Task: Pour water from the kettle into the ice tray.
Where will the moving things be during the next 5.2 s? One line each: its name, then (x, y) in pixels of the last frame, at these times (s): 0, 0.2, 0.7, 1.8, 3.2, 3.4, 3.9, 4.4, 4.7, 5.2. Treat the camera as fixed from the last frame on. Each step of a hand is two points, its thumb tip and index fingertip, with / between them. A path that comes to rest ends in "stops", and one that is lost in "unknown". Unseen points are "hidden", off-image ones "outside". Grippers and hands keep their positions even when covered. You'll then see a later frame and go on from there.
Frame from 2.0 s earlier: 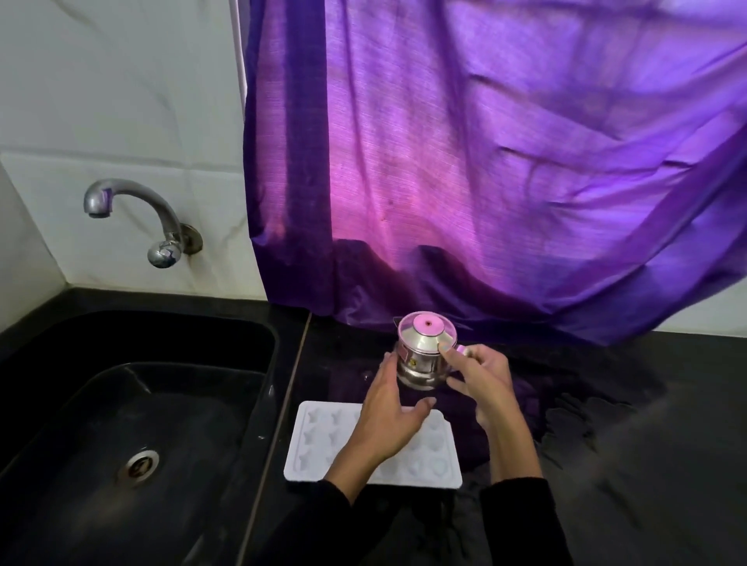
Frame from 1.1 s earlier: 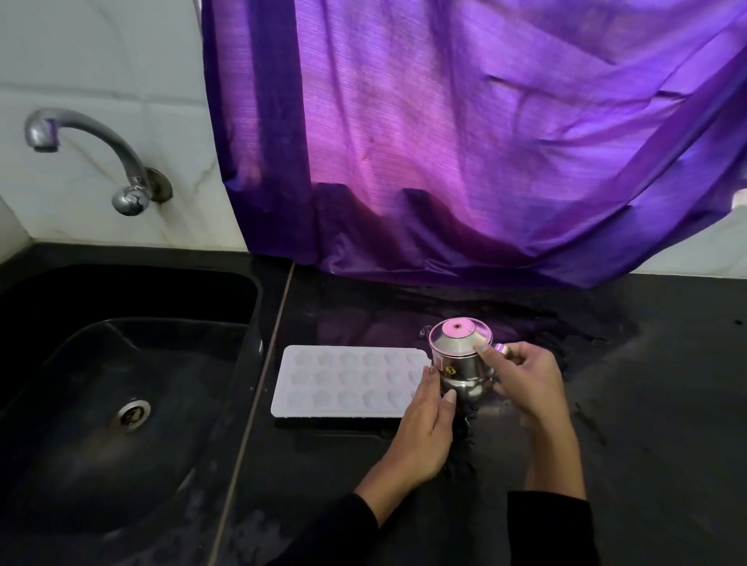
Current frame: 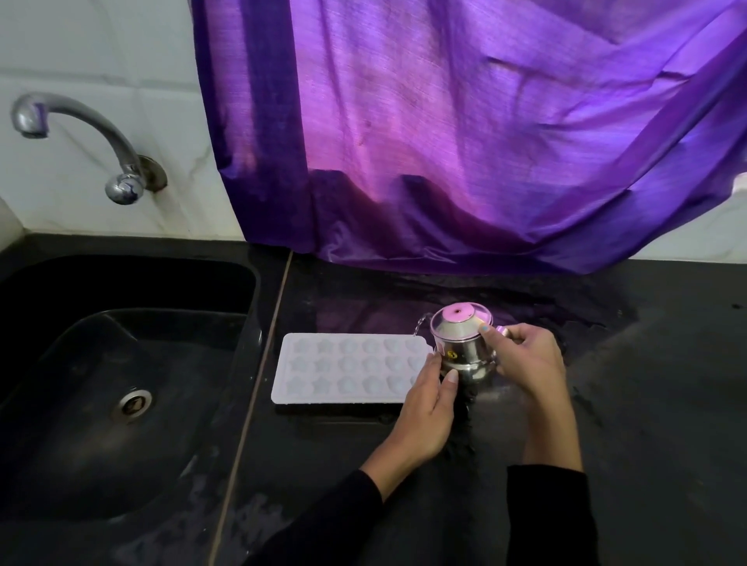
small steel kettle with lid: (465, 341) (465, 335) (449, 334) (442, 326) (419, 333) (418, 329) (402, 322) (390, 324) stops
left hand: (456, 371)/(449, 344) (448, 364)/(449, 344) (439, 364)/(424, 338) (429, 357)/(420, 332) (402, 362)/(409, 336) (399, 360)/(406, 334) (388, 352)/(386, 328) (377, 355)/(380, 331) (374, 356)/(380, 333) (369, 355)/(375, 331)
right hand: (477, 321)/(486, 343) (482, 315)/(487, 339) (465, 315)/(472, 331) (460, 309)/(465, 326) (431, 314)/(438, 328) (434, 312)/(438, 326) (424, 307)/(425, 315) (403, 306)/(409, 316) (402, 306)/(407, 318) (406, 310)/(410, 320)

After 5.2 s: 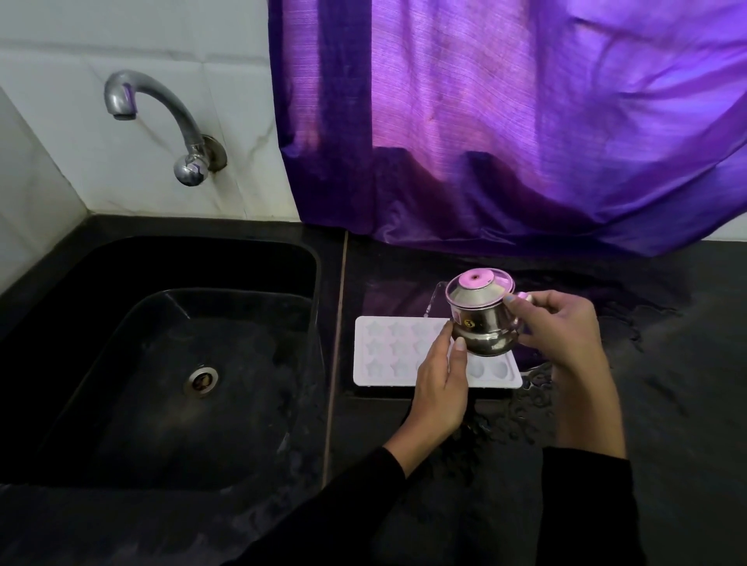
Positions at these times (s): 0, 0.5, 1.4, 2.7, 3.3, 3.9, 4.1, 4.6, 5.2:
small steel kettle with lid: (483, 310) (467, 307) (456, 312) (431, 302) (427, 305) (443, 298) (465, 301) (534, 322) (561, 342)
left hand: (461, 341)/(459, 317) (441, 337)/(445, 319) (434, 336)/(440, 321) (412, 330)/(419, 313) (409, 333)/(415, 315) (415, 329)/(418, 306) (433, 332)/(438, 308) (504, 349)/(510, 326) (540, 365)/(543, 346)
right hand: (502, 296)/(506, 306) (478, 294)/(488, 305) (463, 295)/(477, 305) (440, 287)/(452, 293) (434, 291)/(447, 295) (465, 292)/(469, 295) (492, 296)/(495, 298) (556, 317)/(564, 322) (577, 329)/(589, 337)

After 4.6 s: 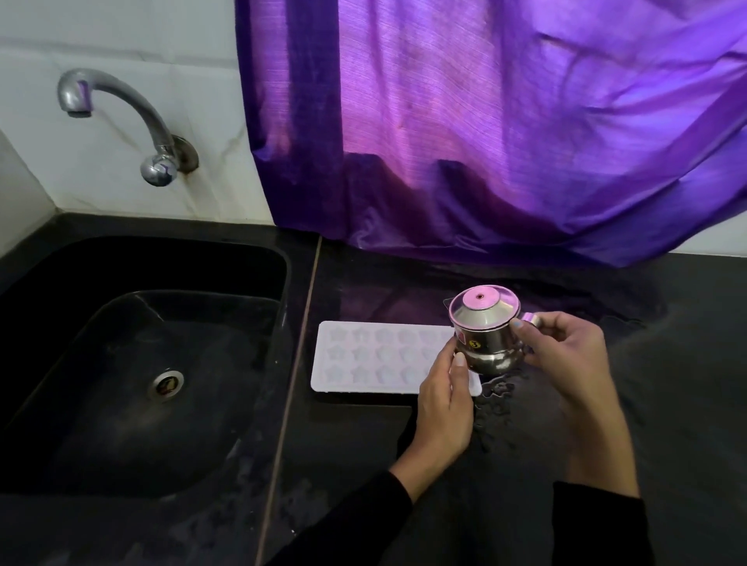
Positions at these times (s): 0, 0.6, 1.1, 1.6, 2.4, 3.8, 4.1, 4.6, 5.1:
small steel kettle with lid: (487, 329) (516, 349) (517, 351) (520, 347) (498, 341) (479, 331) (474, 334) stops
left hand: (458, 356)/(466, 333) (494, 372)/(500, 354) (497, 375)/(501, 356) (494, 369)/(497, 351) (476, 368)/(488, 353) (455, 362)/(460, 343) stops
right hand: (508, 324)/(514, 329) (531, 337)/(541, 345) (532, 339)/(542, 347) (539, 337)/(545, 346) (515, 328)/(524, 336) (492, 321)/(502, 325) (487, 323)/(497, 327) stops

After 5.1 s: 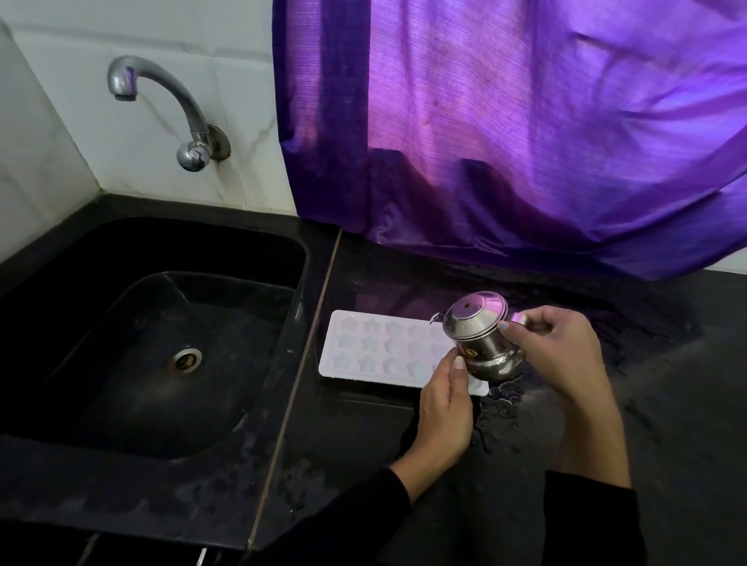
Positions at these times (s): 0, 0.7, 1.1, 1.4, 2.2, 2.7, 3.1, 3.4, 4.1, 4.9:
small steel kettle with lid: (482, 335) (459, 324) (454, 329) (454, 329) (451, 317) (432, 322) (432, 326) (429, 326) (406, 316) (395, 316)
left hand: (457, 359)/(469, 344) (434, 346)/(448, 333) (433, 348)/(453, 339) (433, 349)/(453, 342) (419, 344)/(432, 326) (409, 348)/(424, 336) (409, 352)/(423, 342) (404, 353)/(422, 339) (376, 341)/(397, 329) (372, 341)/(392, 332)
right hand: (495, 323)/(504, 327) (474, 314)/(482, 320) (469, 315)/(477, 320) (464, 314)/(474, 319) (467, 312)/(473, 313) (439, 312)/(449, 316) (438, 314)/(450, 320) (435, 315)/(445, 319) (411, 303)/(423, 308) (400, 303)/(410, 305)

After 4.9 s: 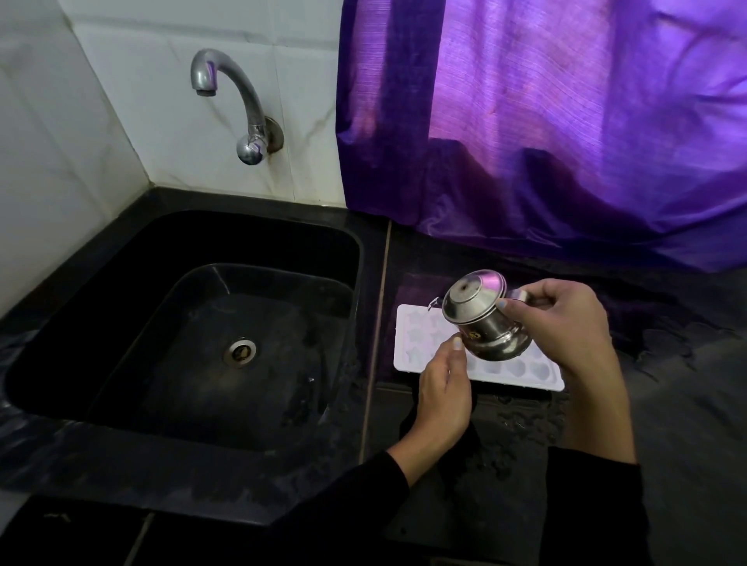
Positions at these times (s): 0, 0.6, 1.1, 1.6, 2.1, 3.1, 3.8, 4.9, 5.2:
small steel kettle with lid: (484, 314) (519, 315) (613, 353) (627, 374) (634, 377) (612, 359) (611, 362) (584, 352) (586, 355)
left hand: (457, 338)/(474, 328) (477, 343)/(491, 324) (573, 378)/(585, 357) (596, 398)/(601, 382) (604, 401)/(601, 384) (586, 389)/(582, 366) (587, 388)/(581, 368) (553, 377)/(567, 362) (551, 378)/(573, 367)
right hand: (494, 301)/(506, 304) (543, 308)/(550, 312) (639, 340)/(647, 352) (646, 357)/(659, 369) (653, 357)/(665, 369) (630, 350)/(649, 358) (627, 352)/(644, 359) (601, 342)/(619, 348) (601, 345)/(618, 349)

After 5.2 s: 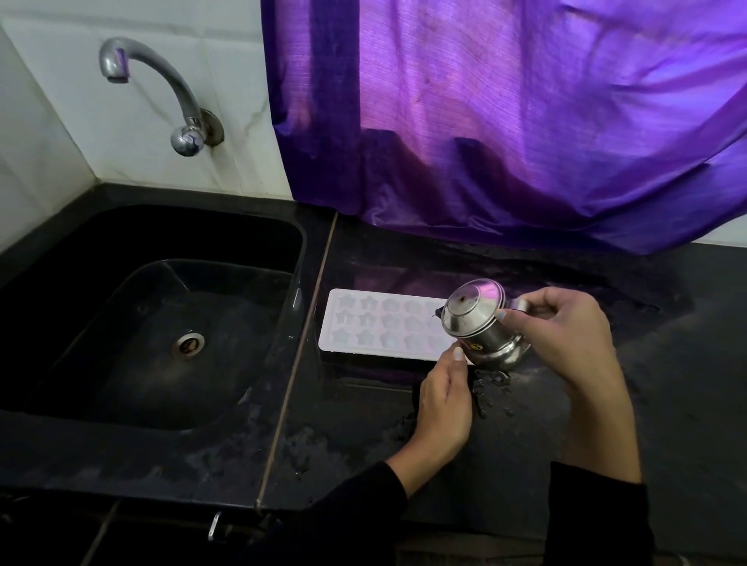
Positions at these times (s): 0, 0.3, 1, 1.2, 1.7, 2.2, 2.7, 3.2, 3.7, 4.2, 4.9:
small steel kettle with lid: (483, 323) (481, 323) (459, 316) (453, 317) (449, 318) (452, 315) (435, 305) (422, 308) (424, 310) (412, 297) (398, 303)
left hand: (457, 349)/(477, 337) (455, 346)/(475, 334) (437, 340)/(447, 325) (431, 342)/(446, 328) (427, 344)/(445, 332) (430, 344)/(440, 326) (418, 335)/(422, 318) (407, 335)/(417, 323) (408, 336)/(425, 326) (390, 328)/(402, 311) (383, 330)/(402, 319)
right hand: (492, 312)/(507, 315) (490, 313)/(504, 316) (465, 304)/(479, 304) (459, 307)/(473, 308) (453, 307)/(467, 306) (459, 304)/(471, 304) (443, 295)/(452, 294) (424, 297)/(437, 297) (424, 298)/(438, 299) (416, 287)/(425, 278) (399, 291)/(413, 291)

